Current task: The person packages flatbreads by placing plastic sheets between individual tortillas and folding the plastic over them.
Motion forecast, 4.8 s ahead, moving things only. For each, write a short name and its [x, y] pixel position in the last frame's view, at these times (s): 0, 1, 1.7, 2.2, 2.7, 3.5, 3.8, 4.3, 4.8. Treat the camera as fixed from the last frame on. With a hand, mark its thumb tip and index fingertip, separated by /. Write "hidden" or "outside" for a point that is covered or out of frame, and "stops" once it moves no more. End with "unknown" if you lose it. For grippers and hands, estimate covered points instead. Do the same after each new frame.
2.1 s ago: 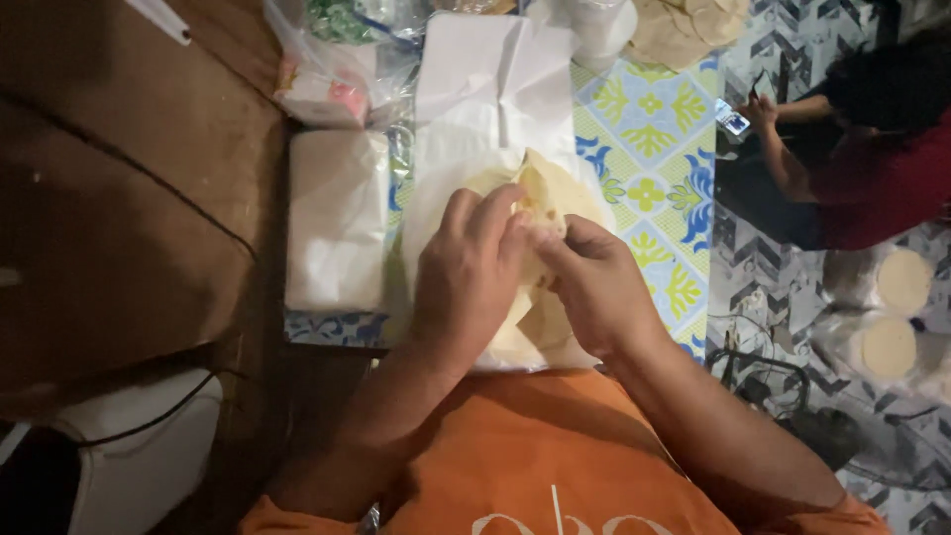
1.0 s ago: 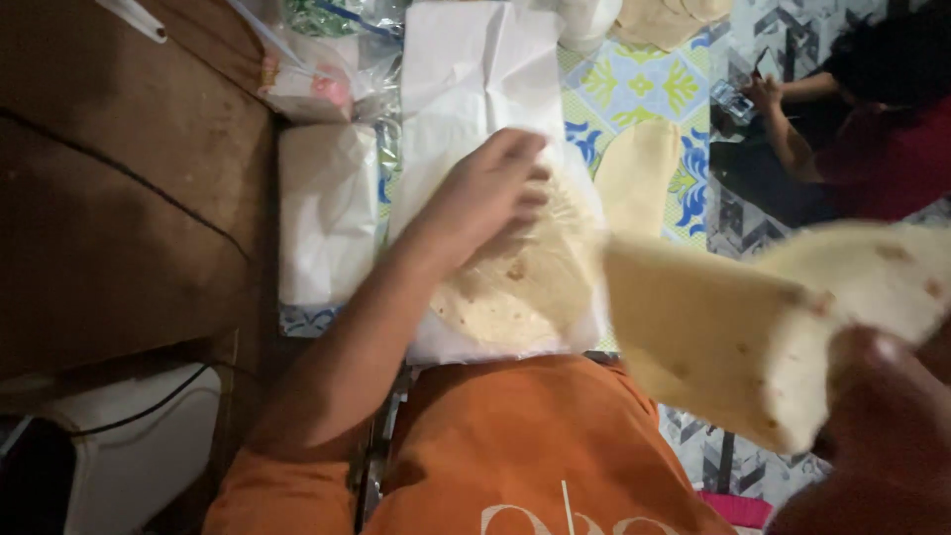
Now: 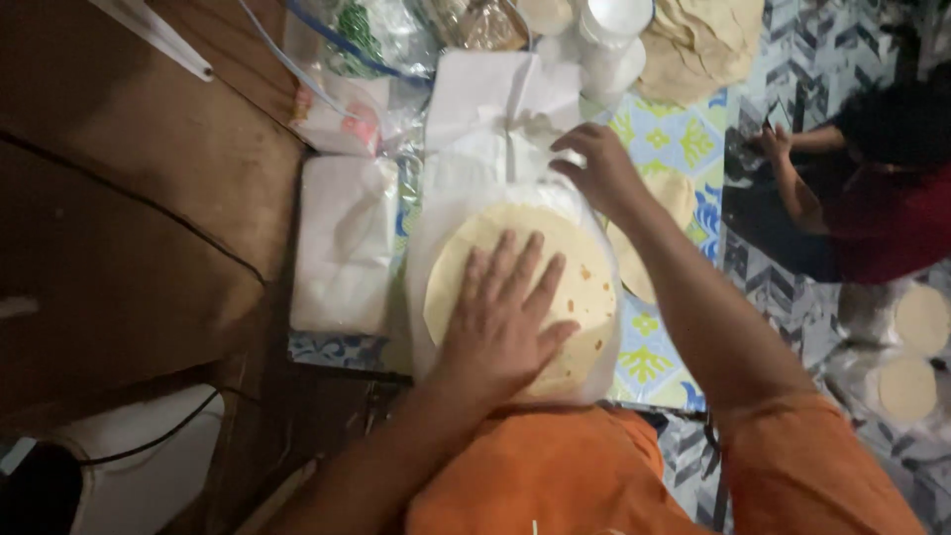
plain pale tortilla: [657, 226] [657, 226] [657, 226] [657, 226] [657, 226] [670, 222] [712, 235] [511, 303] [480, 298]
translucent plastic sheet: [498, 156] [531, 201] [517, 290] [517, 280] [516, 283] [524, 277] stops
translucent plastic sheet: hidden [676, 271] [613, 318] [605, 322] [623, 334] [646, 351] [734, 336] [630, 437] [576, 423]
left hand: [581, 324]/[562, 257] [499, 194]/[505, 187] [452, 295]/[450, 264] [428, 284]/[434, 297] [427, 295]/[424, 298] [583, 334]/[574, 268] [577, 336]/[580, 273] [485, 300]/[533, 282] [482, 295]/[496, 278]
right hand: [551, 167]/[550, 149] [792, 65]/[651, 123] [619, 276]/[626, 251] [588, 288]/[637, 245] [499, 340]/[503, 264] [634, 270]/[645, 256] [745, 254]/[733, 252] [593, 364]/[581, 349] [562, 360]/[568, 307]

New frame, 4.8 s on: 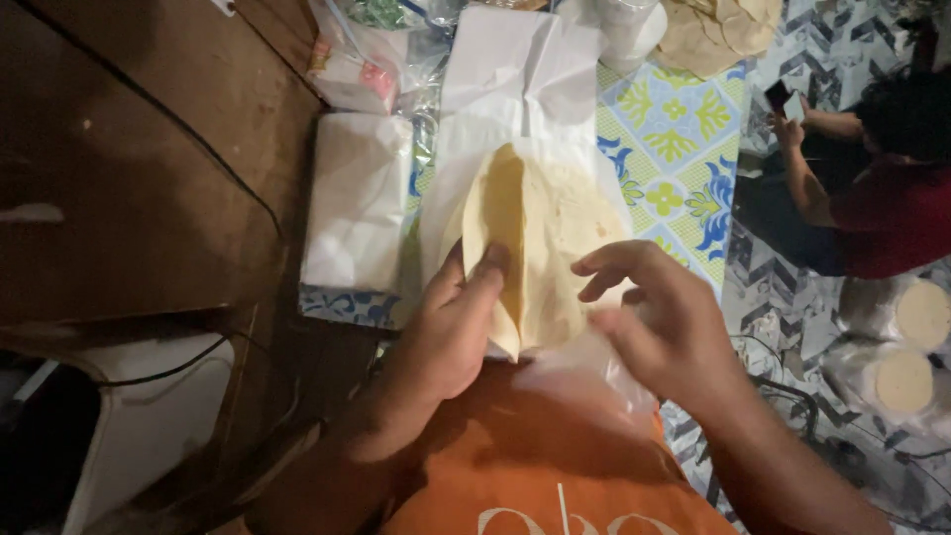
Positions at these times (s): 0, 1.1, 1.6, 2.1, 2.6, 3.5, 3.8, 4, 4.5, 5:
plain pale tortilla: [496, 250] [528, 259] [508, 219] [556, 253] [577, 256] [558, 263] [545, 259] [540, 265] [540, 265] [510, 242]
translucent plastic sheet: [587, 379] [606, 300] [525, 352] [549, 379] [561, 397] [591, 422] [619, 392] [596, 321] [588, 318] [566, 363]
left hand: [497, 251]/[510, 237] [450, 240]/[457, 223] [518, 292]/[510, 262] [528, 287]/[553, 248] [574, 312]/[587, 275] [456, 272]/[453, 252] [455, 301]/[445, 265] [454, 302]/[449, 269] [471, 281]/[443, 230] [564, 290]/[560, 278]
right hand: [576, 315]/[584, 265] [605, 219]/[601, 192] [509, 245]/[512, 243] [550, 295]/[552, 294] [564, 320]/[574, 312] [565, 344]/[559, 327] [608, 325]/[605, 320] [614, 240]/[620, 223] [609, 256]/[620, 238] [566, 299]/[571, 290]

